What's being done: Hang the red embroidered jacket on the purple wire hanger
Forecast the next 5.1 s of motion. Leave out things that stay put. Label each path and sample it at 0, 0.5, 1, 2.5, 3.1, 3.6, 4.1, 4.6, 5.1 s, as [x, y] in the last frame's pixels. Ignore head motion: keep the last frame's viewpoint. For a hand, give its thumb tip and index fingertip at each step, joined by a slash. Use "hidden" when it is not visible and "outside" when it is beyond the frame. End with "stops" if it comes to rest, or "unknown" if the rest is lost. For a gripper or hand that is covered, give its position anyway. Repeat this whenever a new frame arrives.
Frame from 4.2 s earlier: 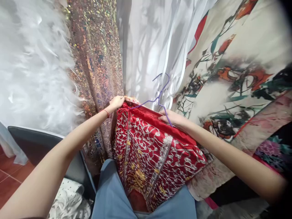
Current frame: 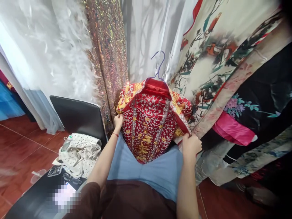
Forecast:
red and gold embroidered jacket: [154, 105] [153, 104] [161, 104] [153, 113] [151, 111] [143, 110] [152, 111] [156, 111] [148, 114]
right hand: [189, 134]/[190, 137] [180, 137]/[181, 140] [225, 138]/[221, 131] [124, 98]/[134, 97] unknown

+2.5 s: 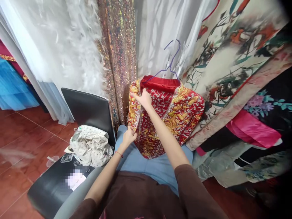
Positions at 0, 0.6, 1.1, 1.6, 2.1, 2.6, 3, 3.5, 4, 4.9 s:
red and gold embroidered jacket: [162, 109] [160, 107] [153, 105] [161, 107] [165, 107] [157, 110] [157, 109] [159, 107] stops
left hand: [134, 134]/[133, 129] [122, 104]/[125, 103] [137, 124]/[134, 112] [164, 130]/[158, 119] [154, 119]/[154, 122] [141, 120]/[141, 122] [133, 123]/[133, 124] [144, 135]/[143, 136] [148, 141]/[146, 141] [151, 140]/[149, 142]

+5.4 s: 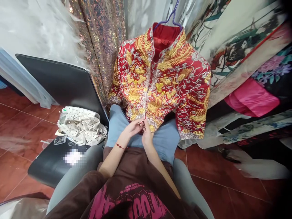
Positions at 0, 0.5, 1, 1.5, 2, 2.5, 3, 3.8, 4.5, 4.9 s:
left hand: [145, 118]/[141, 121] [145, 119]/[141, 122] [145, 119]/[143, 122] [148, 122]/[146, 122] [144, 121]/[142, 122] [144, 123]/[143, 121] [144, 124]/[143, 121] [142, 124]/[140, 121] [143, 118]/[137, 119] [145, 98]/[145, 98]
right hand: [145, 120]/[146, 116] [146, 121]/[147, 117] [146, 120]/[148, 116] [148, 119]/[148, 116] [142, 120]/[142, 130] [145, 123]/[145, 126] [147, 124]/[146, 126] [143, 121]/[143, 125] [146, 91]/[144, 94] [145, 87]/[144, 91]

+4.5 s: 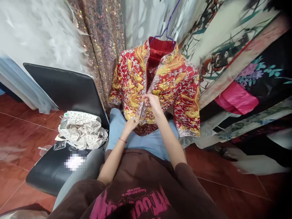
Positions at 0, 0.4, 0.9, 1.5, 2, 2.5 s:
red and gold embroidered jacket: [153, 85] [153, 84] [155, 84] [156, 82] [156, 74] [156, 80]
left hand: [143, 119]/[138, 120] [145, 100]/[144, 100] [149, 95]/[149, 95] [144, 55]/[140, 43] [140, 39]/[137, 43] [128, 56]/[122, 63]
right hand: [145, 94]/[144, 97] [145, 90]/[144, 93] [153, 59]/[149, 64] [155, 67]/[156, 79] [189, 54]/[191, 62] [187, 59]/[192, 69]

